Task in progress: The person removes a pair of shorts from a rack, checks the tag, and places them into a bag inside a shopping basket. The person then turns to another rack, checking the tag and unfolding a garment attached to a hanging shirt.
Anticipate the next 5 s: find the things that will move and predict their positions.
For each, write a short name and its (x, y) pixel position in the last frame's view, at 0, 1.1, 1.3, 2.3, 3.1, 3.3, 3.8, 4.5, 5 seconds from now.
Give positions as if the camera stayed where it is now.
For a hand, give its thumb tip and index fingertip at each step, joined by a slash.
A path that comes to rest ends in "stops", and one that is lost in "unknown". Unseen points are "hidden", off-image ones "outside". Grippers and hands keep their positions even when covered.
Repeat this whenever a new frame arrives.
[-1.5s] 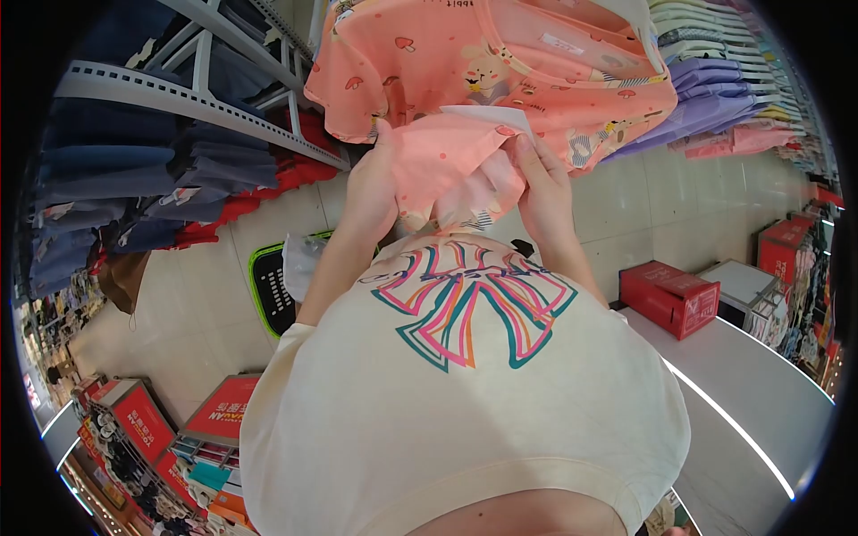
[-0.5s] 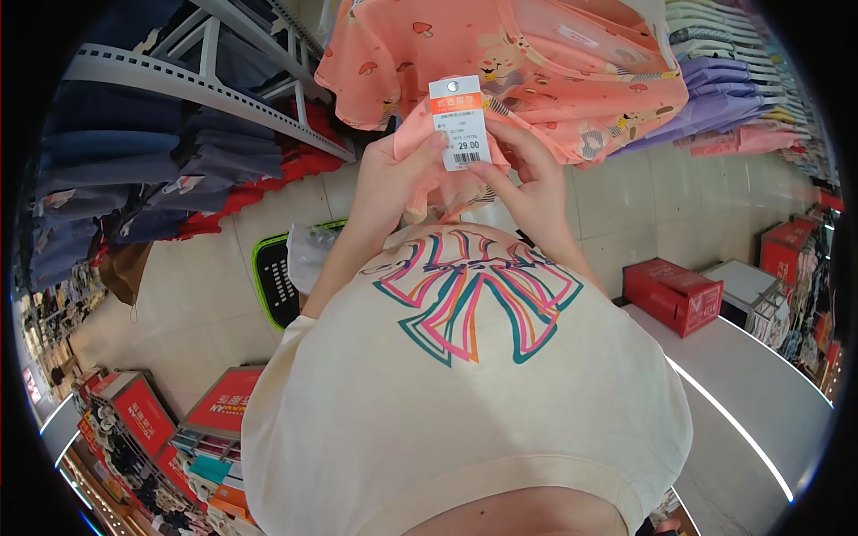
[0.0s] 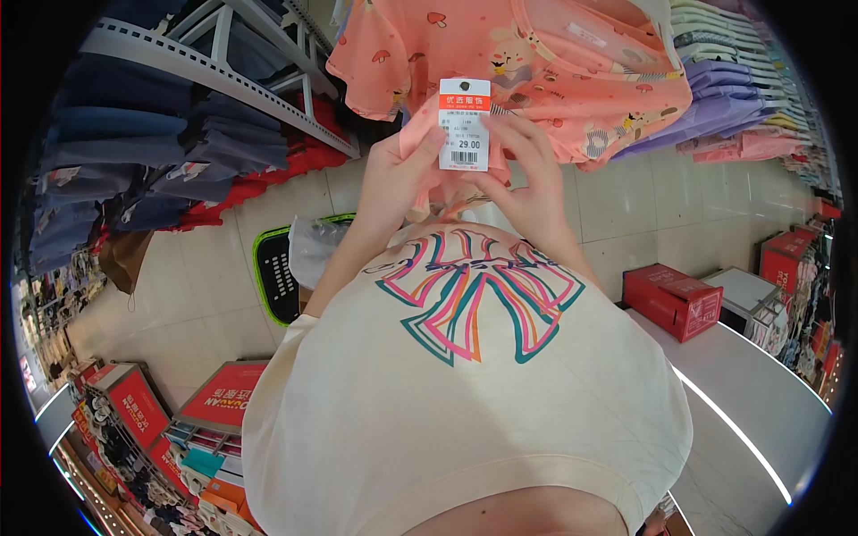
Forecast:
pink patterned garment: (449, 172) (457, 165) (468, 170) (496, 158) (465, 113) (471, 113) (498, 111) (483, 106) (482, 100)
left hand: (436, 128)/(452, 118) (429, 127)/(445, 140) (470, 151)/(470, 154) (326, 136)/(340, 129) (384, 84)/(432, 53) (481, 160)/(475, 82) (391, 98)/(397, 65) (403, 93)/(429, 99) (409, 101)/(425, 84)
right hand: (474, 173)/(486, 123) (499, 171)/(537, 124) (496, 169)/(486, 137) (668, 151)/(656, 130) (533, 147)/(548, 92) (497, 144)/(504, 69) (545, 115)/(529, 91) (556, 78)/(523, 64) (550, 78)/(515, 64)

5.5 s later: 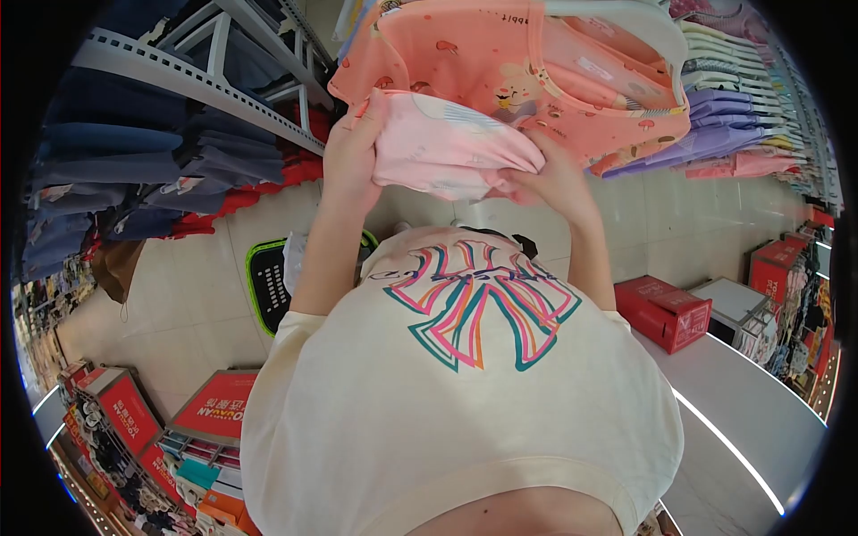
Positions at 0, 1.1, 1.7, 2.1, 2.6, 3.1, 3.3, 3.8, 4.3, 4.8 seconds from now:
pink patterned garment: (453, 147) (456, 172) (476, 180) (473, 187) (473, 191) (481, 193) (476, 203) (479, 203) (514, 209) (502, 194)
left hand: (380, 94)/(407, 94) (290, 118)/(313, 134) (293, 118)/(334, 119) (288, 114)/(316, 117) (282, 128)/(321, 126) (287, 145)/(331, 137) (285, 152)/(324, 143) (291, 157)/(311, 142) (511, 183)/(519, 181) (442, 98)/(465, 93)
right hand: (510, 171)/(513, 139) (575, 188)/(579, 167) (614, 180)/(623, 167) (621, 194)/(619, 187) (624, 197)/(621, 193) (643, 180)/(627, 172) (636, 178)/(616, 170) (637, 171)/(609, 159) (547, 208)/(542, 163) (591, 200)/(589, 195)

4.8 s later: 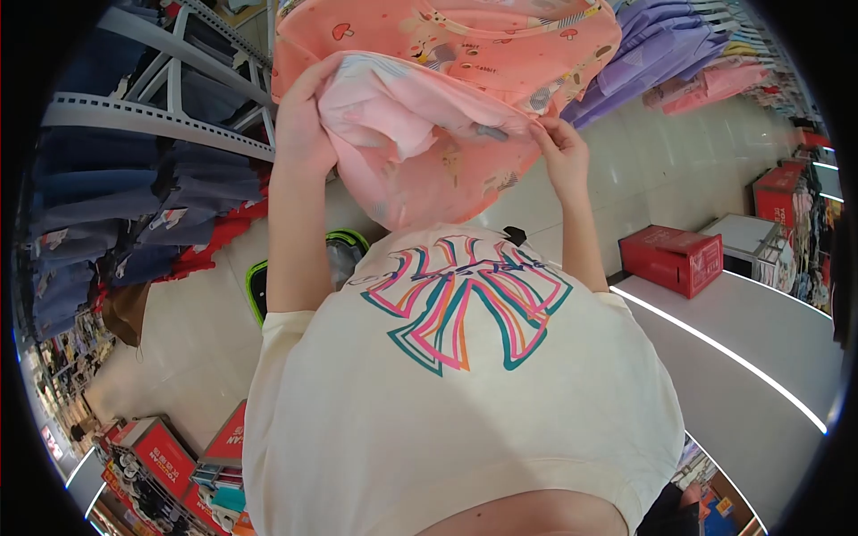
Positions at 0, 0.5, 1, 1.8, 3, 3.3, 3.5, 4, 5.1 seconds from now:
pink patterned garment: (426, 137) (407, 130) (434, 133) (442, 125) (409, 127) (400, 130) (398, 129) (398, 120) (432, 89)
left hand: (328, 62)/(350, 52) (275, 75)/(305, 55) (409, 111)/(407, 90) (440, 113)/(440, 93) (332, 90)/(348, 82) (280, 105)/(307, 88) (271, 109)/(301, 88) (278, 91)/(311, 69) (422, 171)/(406, 151)
right hand: (536, 128)/(533, 125) (535, 121)/(512, 114) (504, 133)/(496, 133) (482, 141)/(474, 135) (501, 124)/(491, 119) (506, 109)/(496, 110) (509, 101)/(497, 102) (512, 98)/(501, 97) (461, 18)/(451, 12)

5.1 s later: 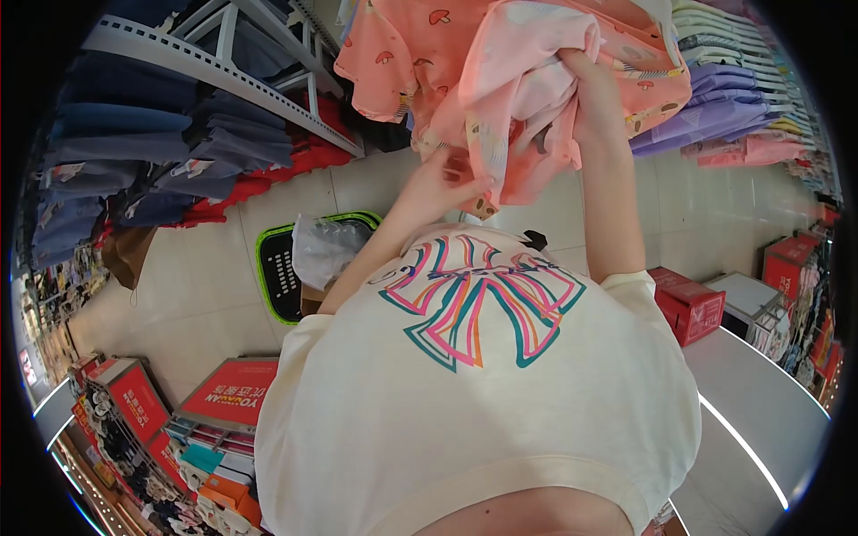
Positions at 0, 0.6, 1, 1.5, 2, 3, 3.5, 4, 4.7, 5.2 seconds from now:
pink patterned garment: (512, 107) (518, 119) (499, 132) (479, 139) (468, 141) (470, 147) (485, 159) (489, 169) (537, 161) (502, 155)
left hand: (480, 183)/(466, 158) (404, 137)/(431, 126) (349, 127)/(365, 114) (317, 116)/(335, 94) (288, 121)/(306, 96) (298, 125)/(308, 104) (376, 140)/(364, 119) (359, 131)/(360, 145) (482, 180)/(485, 133) (476, 151)/(484, 143)
right hand: (562, 47)/(550, 36) (614, 74)/(600, 57) (609, 118)/(621, 86) (627, 147)/(629, 134) (621, 164)/(619, 166) (615, 152)/(591, 132) (613, 155)/(587, 132) (615, 164)/(593, 140) (603, 160)/(576, 135) (543, 166)/(542, 124)

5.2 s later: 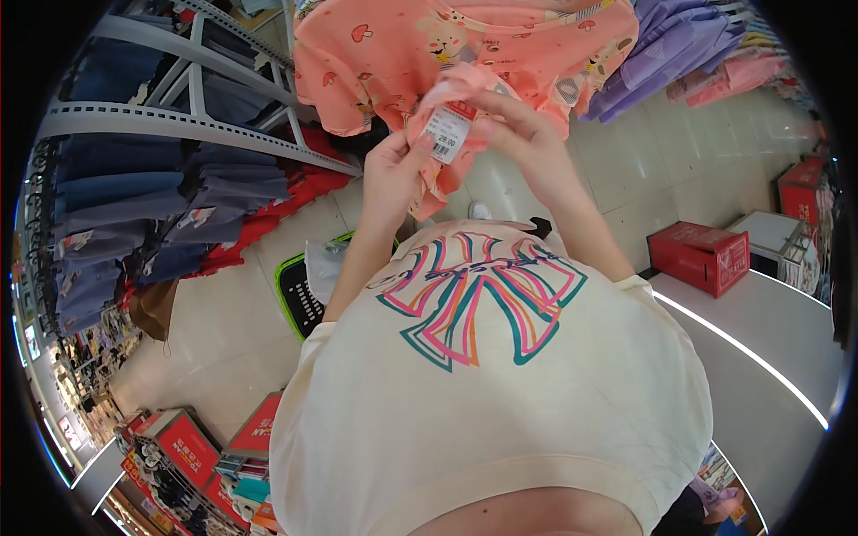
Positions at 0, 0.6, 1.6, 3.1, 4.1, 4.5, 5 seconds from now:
pink patterned garment: (449, 134) (436, 131) (419, 114) (389, 124) (429, 141) (431, 146) (412, 147)
left hand: (427, 138)/(436, 129) (391, 132)/(414, 125) (274, 146)/(264, 134) (304, 113)/(325, 88) (288, 139)/(316, 132) (281, 149)/(311, 137) (263, 149)/(289, 130)
right hand: (484, 131)/(476, 92) (468, 139)/(461, 122) (548, 86)/(533, 72) (450, 128)/(453, 100) (581, 104)/(557, 92) (586, 100)/(559, 91) (555, 103)/(555, 125)

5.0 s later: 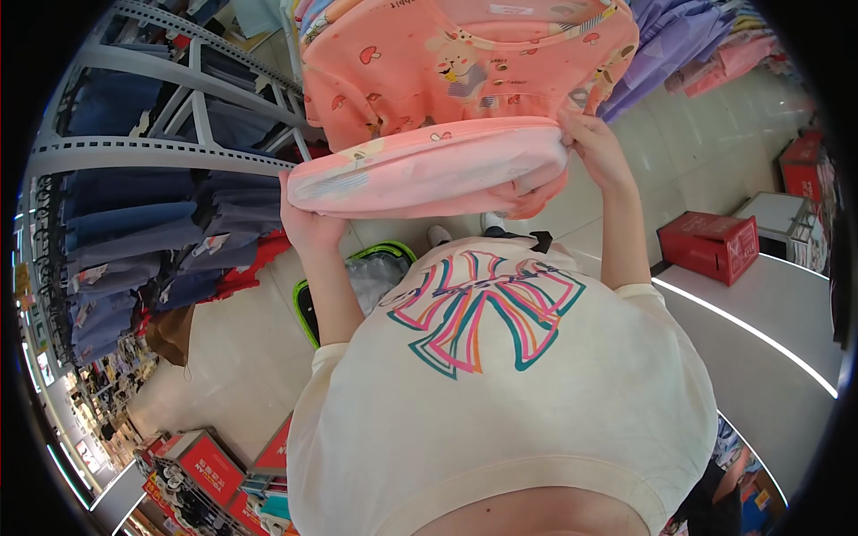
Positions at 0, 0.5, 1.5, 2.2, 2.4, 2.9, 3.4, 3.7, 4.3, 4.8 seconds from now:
pink patterned garment: (432, 169) (471, 158) (466, 168) (479, 159) (484, 159) (526, 155) (485, 163) (484, 162) (431, 151) (479, 131)
left hand: (280, 178)/(306, 158) (357, 167)/(338, 150) (354, 128)/(388, 112) (338, 154)/(365, 132) (340, 155)/(370, 128) (444, 194)/(425, 145) (370, 147)/(393, 136) (366, 137)/(408, 127) (387, 122)/(417, 101) (428, 156)/(427, 136)
right hand: (565, 116)/(567, 137) (568, 91)/(541, 97) (560, 148)/(555, 149) (602, 116)/(570, 113) (605, 115)/(575, 104) (642, 115)/(610, 87) (600, 108)/(590, 100) (607, 103)/(590, 107) (454, 159)/(442, 121) (507, 65)/(485, 56)

